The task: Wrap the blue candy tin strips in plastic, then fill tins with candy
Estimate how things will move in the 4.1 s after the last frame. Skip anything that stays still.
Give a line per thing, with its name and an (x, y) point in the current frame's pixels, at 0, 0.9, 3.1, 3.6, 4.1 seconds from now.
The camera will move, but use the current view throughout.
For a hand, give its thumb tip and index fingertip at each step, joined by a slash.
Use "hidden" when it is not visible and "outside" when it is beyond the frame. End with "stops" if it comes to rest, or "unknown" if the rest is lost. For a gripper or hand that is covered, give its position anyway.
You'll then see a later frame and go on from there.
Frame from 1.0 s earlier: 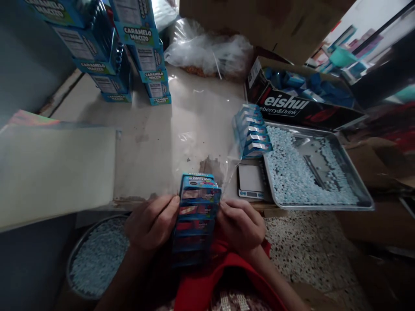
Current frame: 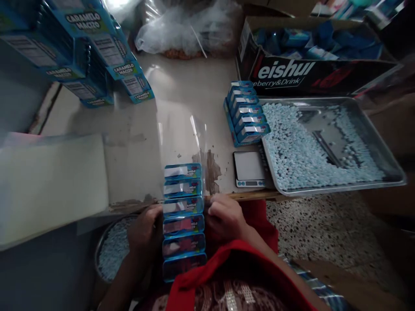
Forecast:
strip of blue candy tins: (184, 221) (184, 195) hidden hidden hidden
clear plastic sleeve: (182, 164) (183, 187) hidden hidden hidden
left hand: (162, 217)/(166, 213) (182, 234)/(179, 216) (233, 249)/(239, 230) (132, 217)/(121, 204) (143, 213)/(149, 207)
right hand: (208, 208)/(215, 221) (206, 235)/(204, 214) unknown

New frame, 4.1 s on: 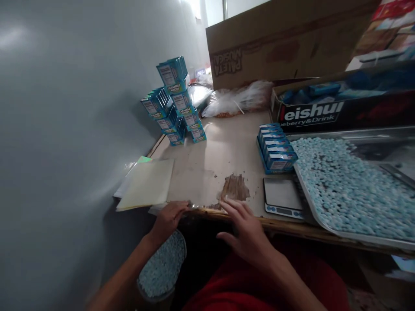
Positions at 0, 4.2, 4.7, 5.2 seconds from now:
strip of blue candy tins: (276, 148) (275, 145) (227, 162) (211, 236)
clear plastic sleeve: (182, 207) (283, 137) (241, 155) (244, 197)
left hand: (184, 210)/(188, 207) (274, 133)/(269, 138) unknown
right hand: (226, 234)/(224, 209) (296, 127)/(300, 134) (239, 150)/(230, 148) (276, 188)/(273, 189)

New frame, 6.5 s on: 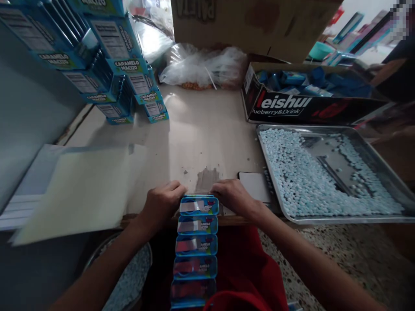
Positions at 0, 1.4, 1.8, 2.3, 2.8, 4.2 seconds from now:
strip of blue candy tins: (196, 249) (196, 254) (198, 246) (195, 239) (195, 248) (214, 211)
clear plastic sleeve: (198, 177) (202, 158) (201, 154) (195, 164) (197, 218) (216, 205)
left hand: (183, 192)/(180, 197) (177, 192)/(177, 199) (173, 207)/(170, 204) (178, 211)/(177, 206) (174, 272)/(182, 268) (187, 261)/(190, 265)
right hand: (213, 191)/(215, 196) (221, 211)/(214, 204) (222, 214)/(221, 212) (219, 207)/(215, 209) (228, 274)/(232, 290) (235, 253)/(236, 246)

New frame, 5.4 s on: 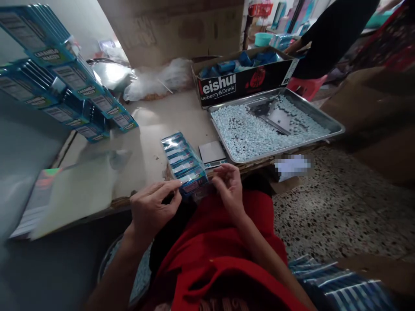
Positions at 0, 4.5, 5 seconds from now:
strip of blue candy tins: (29, 85) (67, 173) (185, 167)
left hand: (177, 189)/(182, 184) (71, 189)/(35, 194) (200, 194)/(165, 179)

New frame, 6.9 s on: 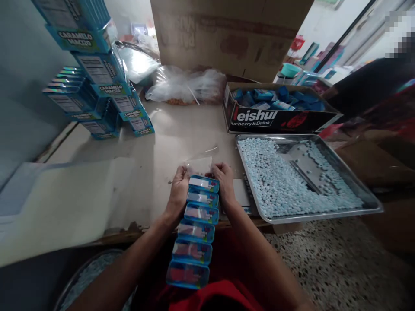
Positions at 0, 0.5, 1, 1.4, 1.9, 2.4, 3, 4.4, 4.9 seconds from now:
strip of blue candy tins: (196, 230) (192, 240) (197, 245) (194, 241) (189, 240) (188, 242) (199, 263) (195, 252) (195, 243)
clear plastic sleeve: (201, 162) (186, 151) (195, 179) (196, 177) (187, 171) (184, 163) (204, 209) (197, 217) (196, 240)
left hand: (193, 168)/(193, 174) (162, 166)/(152, 169) (179, 190)/(174, 197) (174, 196)/(173, 202) (168, 212)/(165, 213) unknown
right hand: (212, 165)/(212, 168) (214, 168)/(219, 176) (212, 197)/(213, 199) (216, 201)/(212, 204) (212, 222)/(208, 212) (209, 218)/(204, 220) (228, 272)/(229, 288) (221, 261)/(219, 269) (215, 304)/outside

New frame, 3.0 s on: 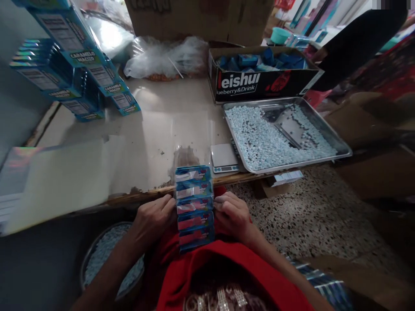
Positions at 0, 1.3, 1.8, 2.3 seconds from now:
strip of blue candy tins: (195, 207) (191, 204) (190, 196) (185, 167)
clear plastic sleeve: (193, 164) (190, 175) (190, 190) (186, 163)
left hand: (178, 206)/(175, 210) (183, 214)/(186, 213) (179, 227)/(181, 226) (183, 201)/(178, 191)
right hand: (217, 206)/(218, 216) (213, 206)/(212, 211) (209, 230)/(217, 235) (197, 203)/(200, 188)

